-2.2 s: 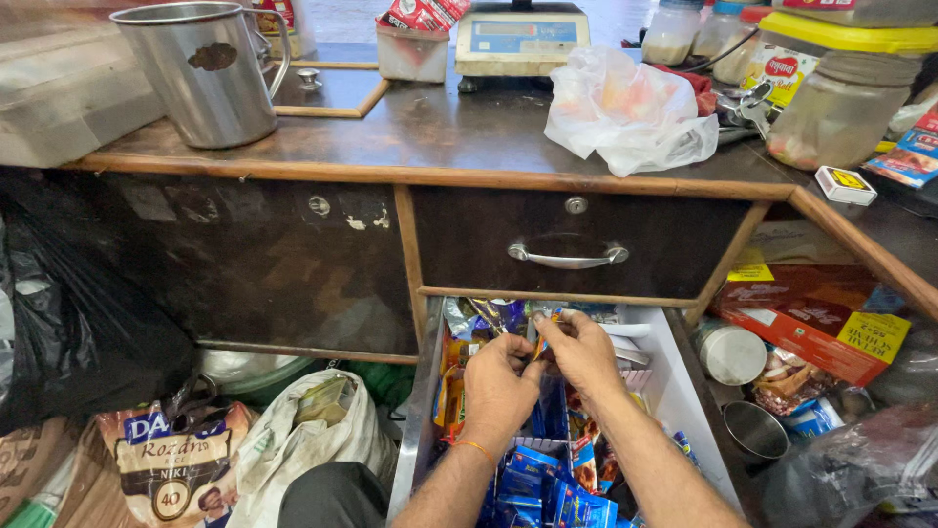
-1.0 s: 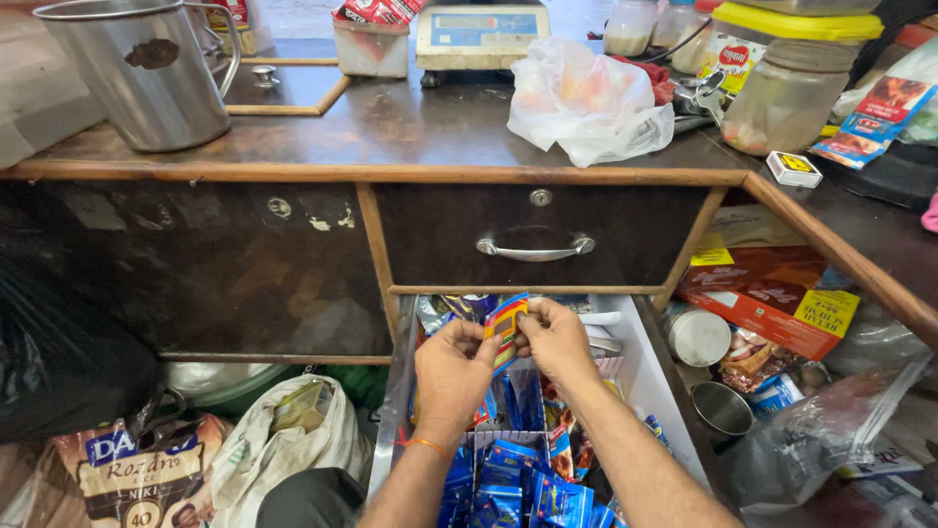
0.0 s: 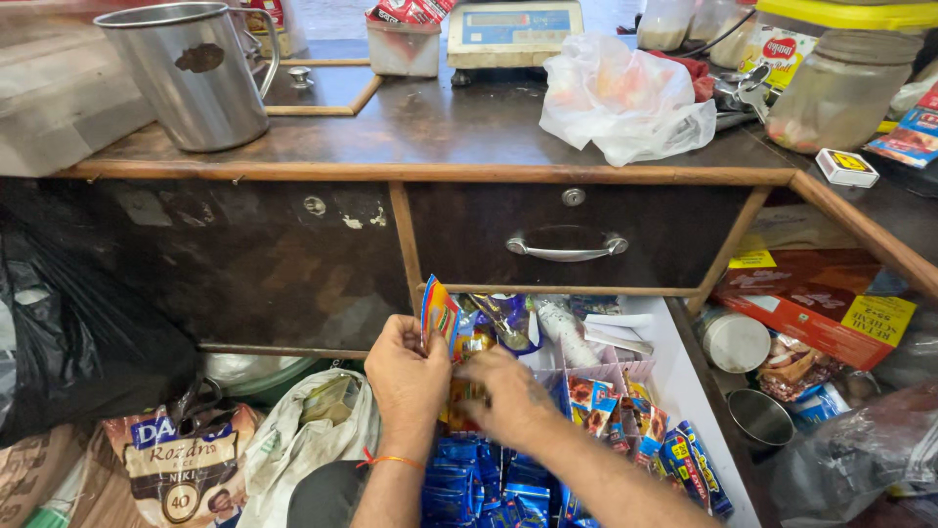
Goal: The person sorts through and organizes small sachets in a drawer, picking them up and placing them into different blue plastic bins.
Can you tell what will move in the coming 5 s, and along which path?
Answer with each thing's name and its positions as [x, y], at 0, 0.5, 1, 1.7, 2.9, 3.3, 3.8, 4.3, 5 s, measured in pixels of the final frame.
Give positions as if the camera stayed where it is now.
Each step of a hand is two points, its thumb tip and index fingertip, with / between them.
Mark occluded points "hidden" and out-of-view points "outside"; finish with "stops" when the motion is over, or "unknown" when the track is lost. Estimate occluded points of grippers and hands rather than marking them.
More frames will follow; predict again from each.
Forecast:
stack of red and yellow sachets: [438, 317] [449, 312] [485, 325] [509, 351] [459, 312] [458, 311] [487, 321] [512, 352] [466, 319]
red and yellow sachet: hidden [464, 392] [520, 345] hidden hidden hidden hidden hidden hidden
red and yellow sachet: hidden hidden hidden hidden [485, 396] [500, 376] [520, 349] hidden hidden
left hand: [434, 330]/[426, 335] [440, 331]/[433, 332] [469, 325]/[472, 318] [513, 348]/[515, 336] [448, 320]/[451, 311] [449, 317]/[450, 310] [482, 332]/[493, 320] [504, 335]/[514, 332] [466, 334]/[456, 310]
right hand: [464, 406]/[457, 376] [474, 376]/[464, 365] [531, 321]/[527, 317] [516, 315]/[517, 313] [499, 375]/[489, 371] [487, 396]/[472, 395] [527, 325]/[517, 318] [509, 322]/[511, 316] [499, 395]/[488, 387]

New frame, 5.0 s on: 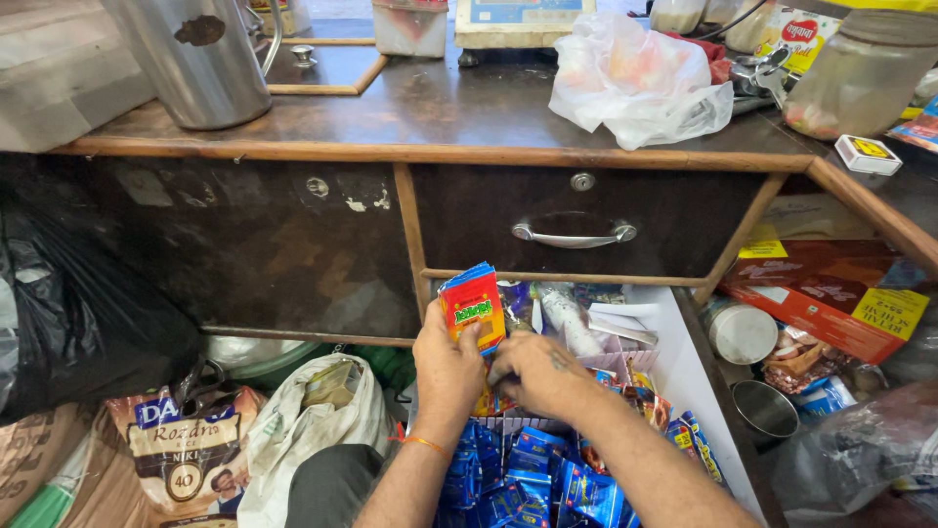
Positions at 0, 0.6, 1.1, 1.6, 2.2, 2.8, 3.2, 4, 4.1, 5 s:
stack of red and yellow sachets: [473, 308] [480, 315] [490, 321] [516, 356] [524, 360] [515, 337] [487, 316] [477, 309] [474, 308] [464, 301]
red and yellow sachet: hidden hidden [512, 352] [527, 370] hidden hidden hidden hidden hidden hidden
red and yellow sachet: hidden hidden hidden hidden hidden hidden [499, 386] [490, 399] [490, 397] [512, 357]
left hand: [473, 323]/[463, 299] [477, 329]/[465, 306] [482, 331]/[477, 304] [503, 336]/[512, 318] [533, 373]/[513, 336] [518, 350]/[500, 323] [487, 325]/[470, 298] [478, 318]/[456, 293] [476, 318]/[453, 291] [465, 312]/[439, 287]
right hand: [505, 385]/[494, 377] [504, 399]/[501, 393] [520, 338]/[514, 339] [519, 319]/[517, 313] [518, 317]/[518, 316] [528, 318]/[538, 301] [523, 353]/[523, 348] [507, 384]/[497, 377] [504, 383]/[494, 376] [533, 343]/[519, 338]

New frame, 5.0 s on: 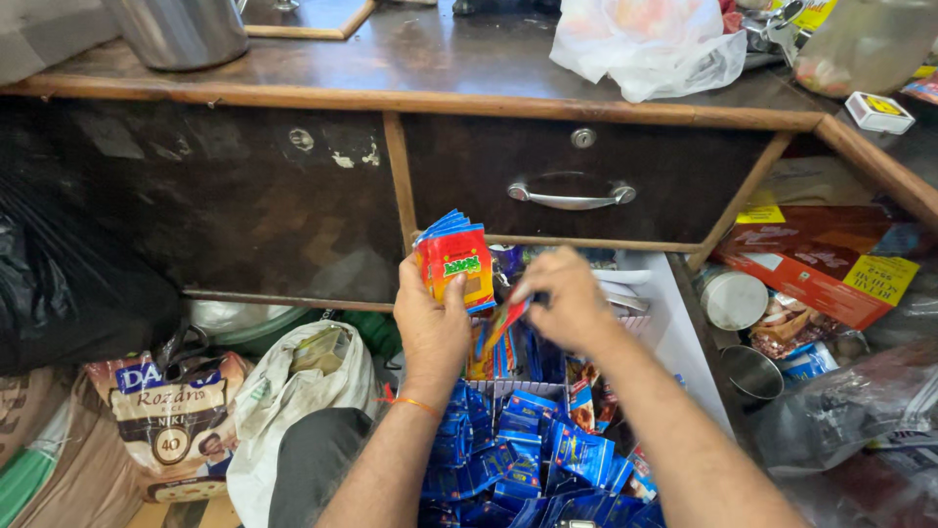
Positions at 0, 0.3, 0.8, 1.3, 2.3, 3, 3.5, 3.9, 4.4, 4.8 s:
stack of red and yellow sachets: [456, 264] [484, 279] [509, 301] [490, 281] [455, 258] [507, 293] [470, 267] [464, 268] [462, 266] [449, 260]
red and yellow sachet: [504, 321] [541, 300] [515, 307] hidden hidden hidden hidden hidden hidden hidden
red and yellow sachet: hidden hidden hidden hidden [485, 321] [517, 298] hidden hidden hidden hidden
left hand: [457, 275]/[430, 249] [482, 293]/[466, 266] [488, 279]/[493, 280] [503, 301]/[477, 258] [470, 282]/[437, 248] [529, 316]/[506, 271] [489, 288]/[458, 255] [475, 287]/[435, 244] [470, 284]/[432, 246] [461, 277]/[421, 244]
right hand: [526, 308]/[512, 303] [542, 291]/[535, 283] [503, 286]/[509, 272] [532, 254]/[536, 237] [502, 319]/[498, 311] [519, 265]/[519, 248] [521, 284]/[516, 279] [506, 372]/[492, 342] [502, 370]/[481, 357] [499, 341]/[493, 333]

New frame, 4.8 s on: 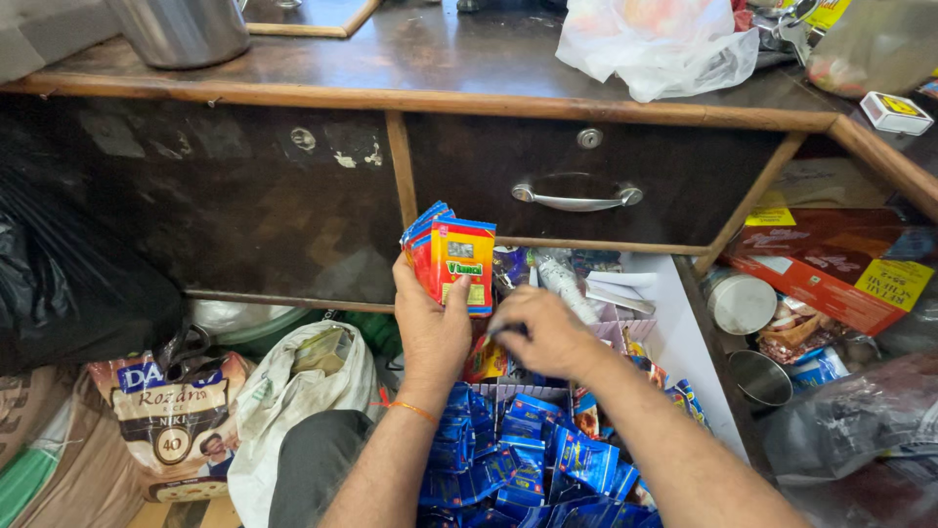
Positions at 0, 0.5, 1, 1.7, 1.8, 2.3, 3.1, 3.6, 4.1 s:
stack of red and yellow sachets: [451, 261] [489, 275] [514, 296] [455, 262] [454, 262] [488, 270] [431, 256] [392, 251] [388, 253]
red and yellow sachet: [488, 356] [521, 312] [528, 299] hidden hidden hidden hidden hidden hidden
red and yellow sachet: hidden hidden hidden [479, 354] [496, 349] [538, 296] hidden hidden hidden
left hand: [463, 278]/[424, 245] [493, 293]/[488, 264] [529, 320]/[509, 269] [473, 281]/[438, 251] [472, 281]/[432, 245] [504, 293]/[482, 254] [456, 269]/[416, 249] [418, 258]/[365, 248] [415, 257]/[368, 251]
right hand: [502, 343]/[496, 335] [521, 273]/[523, 268] [520, 271]/[529, 253] [512, 357]/[490, 348] [516, 347]/[499, 339] [544, 264]/[528, 250] [538, 261]/[533, 258] [479, 367]/[471, 367] [465, 360]/[461, 363]

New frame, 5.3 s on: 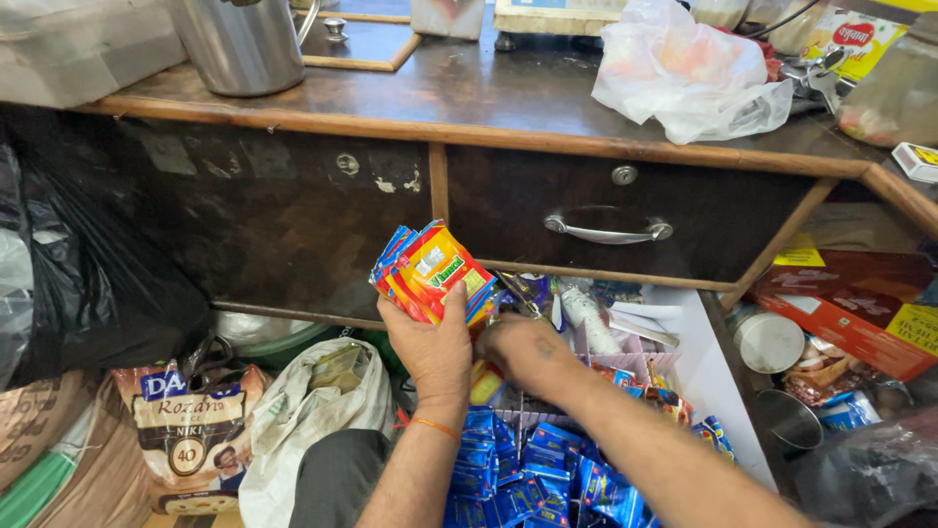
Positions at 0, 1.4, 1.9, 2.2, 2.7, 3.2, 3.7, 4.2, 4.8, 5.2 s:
stack of red and yellow sachets: [432, 276] [510, 282] [506, 280] [500, 288] [411, 285] [420, 286] [422, 286] [425, 285] [422, 284] [435, 284]
red and yellow sachet: [485, 381] [572, 286] [549, 299] [536, 304] hidden hidden hidden hidden hidden hidden
red and yellow sachet: hidden hidden hidden hidden [492, 332] hidden hidden hidden [491, 339] [549, 324]
left hand: [456, 282]/[408, 271] [543, 316]/[493, 266] [521, 298]/[482, 265] [507, 287]/[479, 272] [398, 277]/[384, 272] [410, 274]/[391, 273] [412, 275]/[396, 272] [414, 273]/[398, 272] [411, 274]/[394, 272] [427, 272]/[406, 270]
right hand: [497, 358]/[485, 357] [578, 310]/[571, 294] [541, 332]/[542, 324] [524, 334]/[531, 329] [542, 323]/[537, 315] [473, 372]/[482, 350] [469, 343]/[477, 342] [466, 345]/[469, 325] [522, 317]/[516, 322] [602, 313]/[591, 310]

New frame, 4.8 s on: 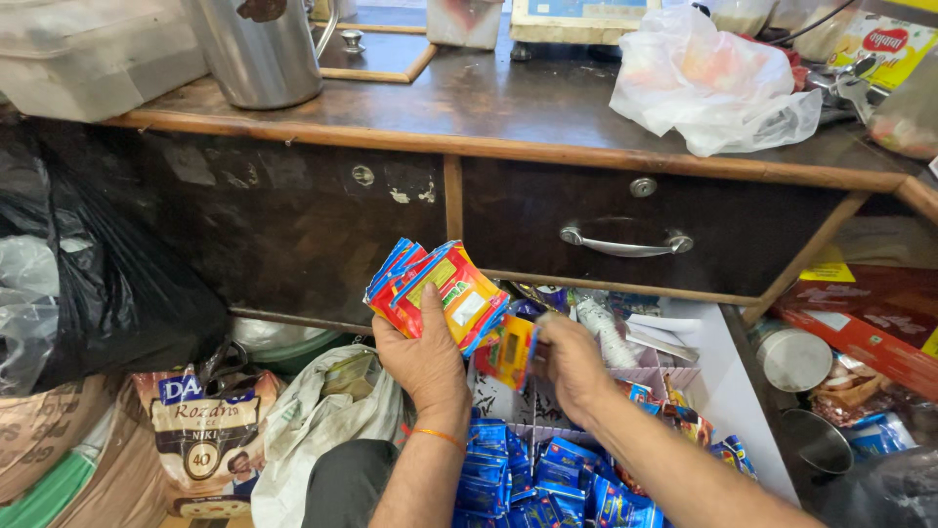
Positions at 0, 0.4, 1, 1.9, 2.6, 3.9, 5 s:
stack of red and yellow sachets: [438, 296] [452, 296] [511, 310] [560, 312] [585, 317] [419, 288] [422, 288]
red and yellow sachet: [507, 352] [566, 338] [536, 320] hidden hidden hidden hidden
red and yellow sachet: hidden hidden hidden hidden hidden [496, 333] [561, 349]
left hand: [427, 286]/[411, 284] [444, 284]/[422, 282] [500, 303]/[485, 297] [563, 321]/[533, 283] [626, 378]/[595, 299] [456, 287]/[410, 282] [459, 287]/[416, 277]
right hand: [539, 330]/[532, 334] [622, 327]/[610, 324] [547, 386]/[548, 372] [572, 342]/[559, 318] [623, 327]/[602, 305] [513, 320]/[494, 301] [577, 328]/[581, 321]

